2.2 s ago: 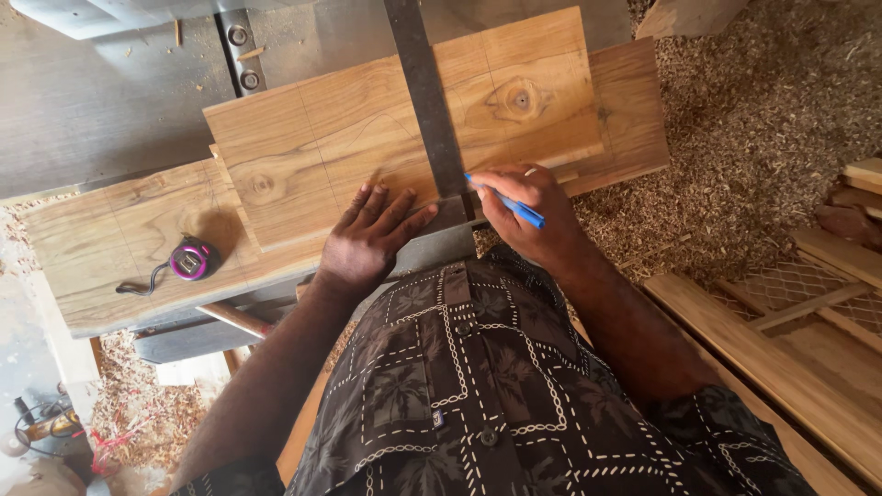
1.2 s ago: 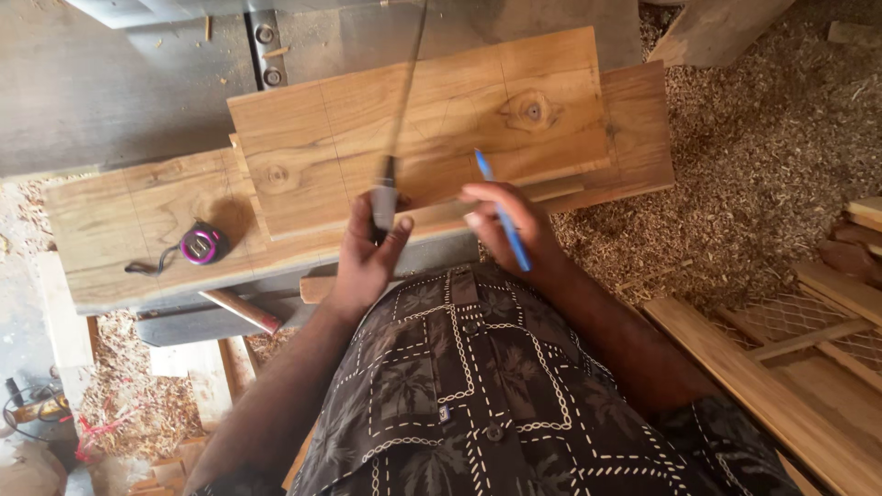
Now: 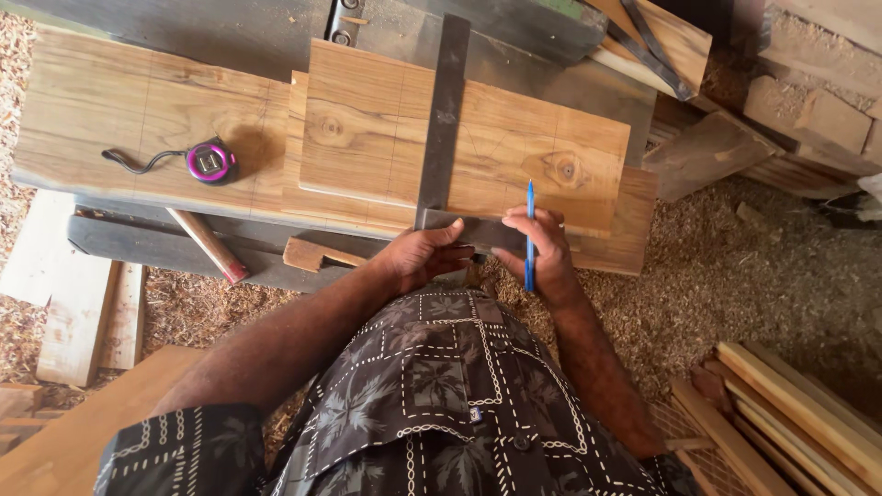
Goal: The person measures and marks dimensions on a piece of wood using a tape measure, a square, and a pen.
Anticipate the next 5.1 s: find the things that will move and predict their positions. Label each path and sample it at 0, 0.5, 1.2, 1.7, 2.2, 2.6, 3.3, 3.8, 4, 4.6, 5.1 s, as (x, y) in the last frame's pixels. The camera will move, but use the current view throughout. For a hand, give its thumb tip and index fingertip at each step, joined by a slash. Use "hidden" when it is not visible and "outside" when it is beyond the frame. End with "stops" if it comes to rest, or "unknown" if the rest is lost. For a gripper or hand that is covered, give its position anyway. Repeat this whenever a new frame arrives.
dark metal try square: (440, 149) (451, 154) (455, 156) (460, 152) (457, 152) (459, 156) (435, 166) (448, 183) (433, 169) (441, 185) (444, 179)
blue ballpoint pen: (531, 237) (535, 247) (542, 253) (547, 251) (545, 250) (547, 253) (531, 257) (541, 256) (526, 230) (532, 236) (540, 246)
left hand: (458, 223)/(470, 229) (463, 226)/(474, 233) (460, 236)/(464, 230) (463, 231)/(466, 238) (461, 229)/(462, 236) (463, 231)/(467, 237) (455, 256)/(459, 239) (450, 274)/(421, 289) (477, 290)/(482, 253) (482, 285)/(512, 257) (482, 273)/(483, 234)
right hand: (494, 253)/(506, 221) (498, 259)/(514, 241) (504, 260)/(527, 249) (507, 261)/(531, 251) (503, 260)/(530, 247) (505, 262)/(531, 250) (495, 265)/(511, 246) (504, 267)/(521, 252) (490, 253)/(508, 237) (498, 260)/(515, 244) (506, 264)/(523, 247)

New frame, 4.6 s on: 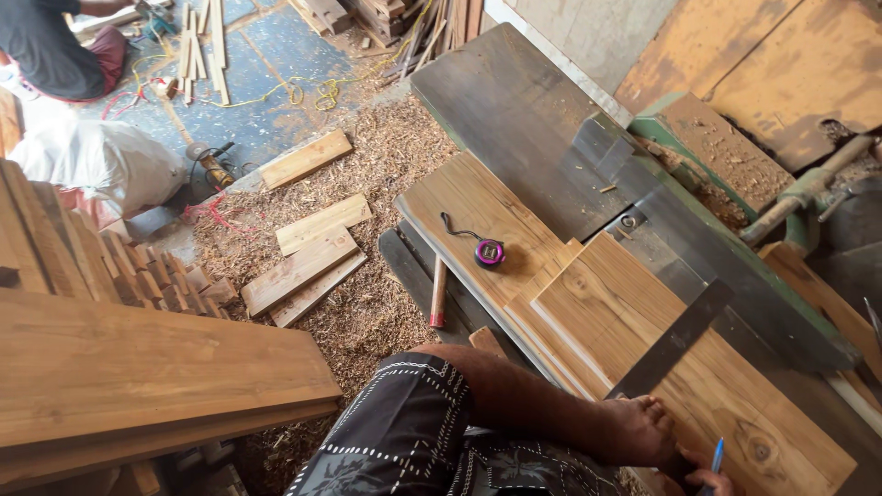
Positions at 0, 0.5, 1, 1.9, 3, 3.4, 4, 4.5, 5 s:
dark metal try square: (659, 358) (664, 356) (660, 353) (660, 358) (666, 357) (671, 354) (686, 345) (696, 351) (697, 348)
blue ballpoint pen: (715, 466) (717, 481) (714, 488) (729, 441) (728, 473) (730, 482) (733, 482) (766, 482) (736, 371)
left hand: (642, 459)/(688, 462) (649, 450)/(674, 420) (660, 452)/(676, 422) (693, 438)/(692, 415) (663, 450)/(678, 427) (667, 451)/(679, 445) (681, 449)/(706, 436) (674, 440)/(698, 427) (671, 439)/(687, 434)
right hand: (662, 459)/(692, 458) (668, 469)/(698, 468) (676, 477)/(702, 470) (681, 432)/(699, 423) (682, 465)/(704, 459) (682, 473)/(706, 470) (695, 476)/(720, 472) (714, 464)/(736, 455) (706, 362)/(697, 361)

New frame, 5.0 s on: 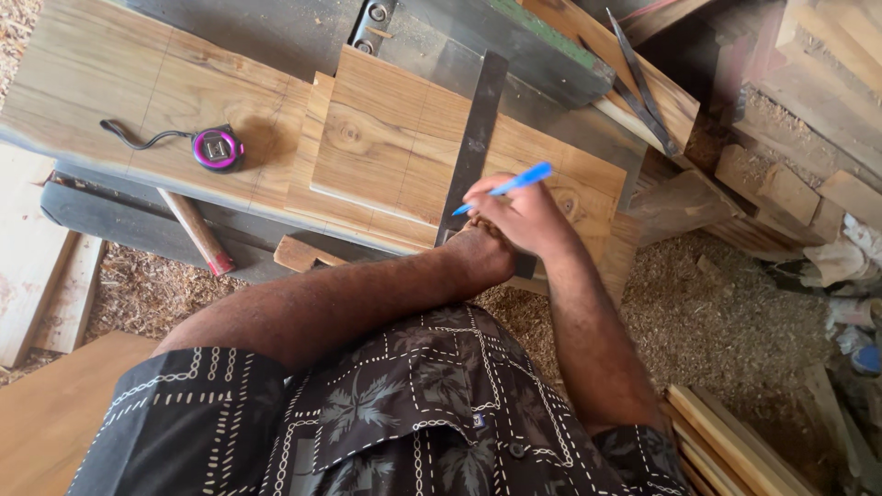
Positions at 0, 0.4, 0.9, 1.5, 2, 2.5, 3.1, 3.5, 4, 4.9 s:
dark metal try square: (467, 172) (470, 161) (468, 149) (471, 149) (463, 172) (443, 193) (438, 204) (73, 246) outside outside
blue ballpoint pen: (503, 189) (469, 197) (471, 181) (470, 184) (510, 204) (578, 255) (574, 244) (570, 240) (574, 246) (574, 250)
left hand: (483, 269)/(493, 255) (496, 272)/(512, 264) (490, 276)/(495, 267) (496, 276)/(507, 271) (504, 272)/(520, 264) (492, 276)/(517, 272) (478, 281)/(481, 255) (314, 238)/(304, 220) (171, 192)/(172, 180) (106, 158)/(122, 152)
right hand: (477, 196)/(470, 197) (442, 213)/(444, 213) (446, 191)/(451, 189) (443, 203)/(447, 201) (474, 209)/(467, 207) (567, 240)/(560, 233) (565, 229)/(562, 220) (553, 219)/(559, 210) (554, 213)/(560, 200) (543, 217)/(549, 198)

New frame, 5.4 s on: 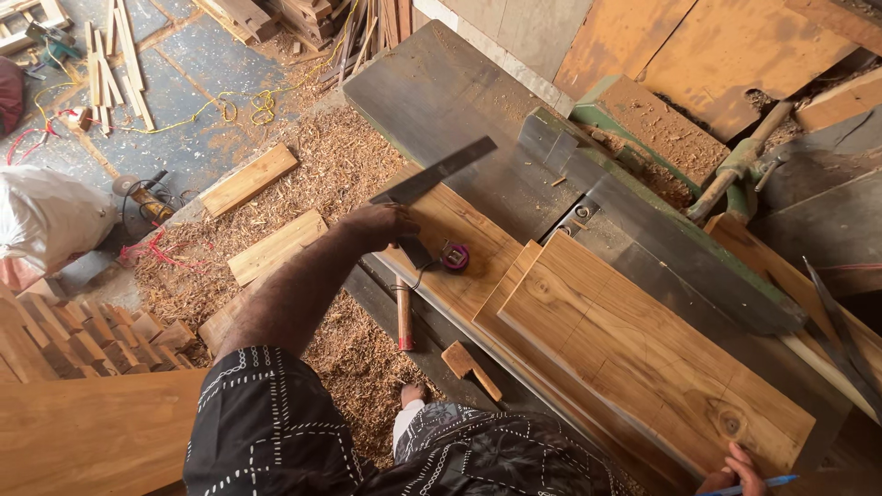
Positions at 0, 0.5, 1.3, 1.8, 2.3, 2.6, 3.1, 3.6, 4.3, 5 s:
dark metal try square: (413, 186) (441, 200) (520, 202) stops
blue ballpoint pen: (747, 486) (741, 481) outside (701, 482) (675, 467) (651, 421) (592, 372) (708, 488) outside outside
purple tape measure with green tape: (455, 258) (455, 258) (487, 250) (513, 252) stops
left hand: (398, 233)/(413, 236) (401, 247)/(413, 249) (477, 291)/(479, 255) (553, 328)/(551, 268) (556, 329)/(555, 270) (554, 329)/(552, 270) (551, 330)/(549, 272) (551, 330)/(552, 269) (530, 313)/(535, 273) (455, 249)/(432, 208)
right hand: (726, 426)/(724, 410) (718, 443)/(730, 434) (743, 483)/(769, 485) (688, 460)/(701, 459) (661, 449)/(676, 446) (632, 407)/(644, 408) (572, 373)/(590, 368) (680, 464)/(695, 466) (707, 474)/(724, 472) (747, 495)/outside

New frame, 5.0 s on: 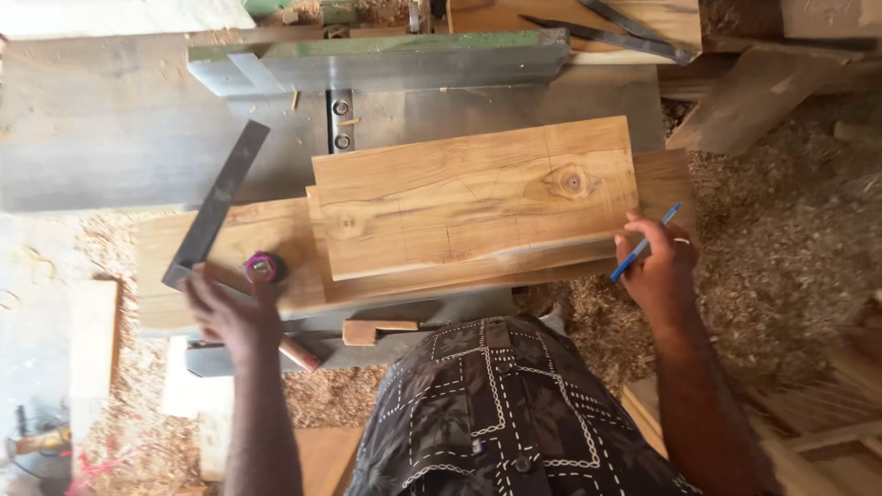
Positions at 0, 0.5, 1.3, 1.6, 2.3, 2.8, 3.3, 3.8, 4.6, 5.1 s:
blue ballpoint pen: (645, 242) (633, 241) (507, 285) (495, 296) (673, 234) (587, 220) stops
purple tape measure with green tape: (262, 269) (272, 264) (399, 289) (472, 310) (394, 275) (335, 268) (331, 269) (326, 273) stops
left hand: (260, 272)/(196, 264) (292, 277)/(270, 247) (390, 295)/(390, 278) (466, 327)/(459, 269) (381, 271)/(383, 263) (332, 262)/(331, 263) stops
right hand: (620, 235)/(632, 224) (611, 234)/(619, 224) (479, 298)/(474, 281) (470, 325)/(470, 302) (623, 231)/(641, 220) (557, 224)/(565, 220) (559, 222)/(562, 222) stops

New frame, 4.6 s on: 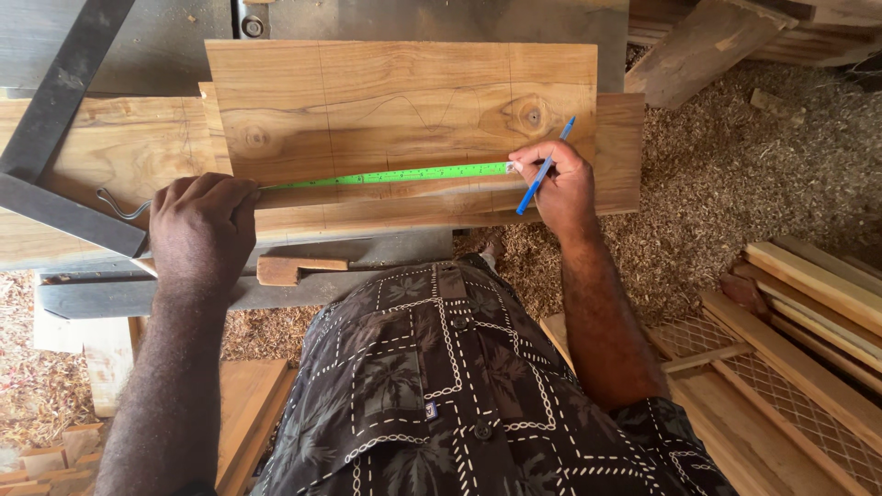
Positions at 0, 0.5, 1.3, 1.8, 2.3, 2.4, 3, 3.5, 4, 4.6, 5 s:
blue ballpoint pen: (546, 165) (546, 167) (541, 166) (474, 116) outside (235, 81) (281, 314) (478, 148) (525, 159) (515, 162) (504, 164)
left hand: (252, 191)/(250, 195) (250, 191)/(251, 194) (254, 200)/(261, 185) (243, 186)/(242, 181) (227, 180)/(231, 174) (231, 185)/(235, 182) (229, 179)/(229, 180) (219, 165)/(225, 156) (222, 159)/(226, 170) stops
right hand: (519, 162)/(524, 161) (521, 164)/(524, 162) (524, 158)/(517, 159) (439, 91)/(441, 81) outside (227, 101)/(161, 76) (290, 343)/(282, 333) (452, 151)/(426, 138) (488, 155)/(482, 148) (478, 157)/(472, 152) (470, 157)/(462, 148)

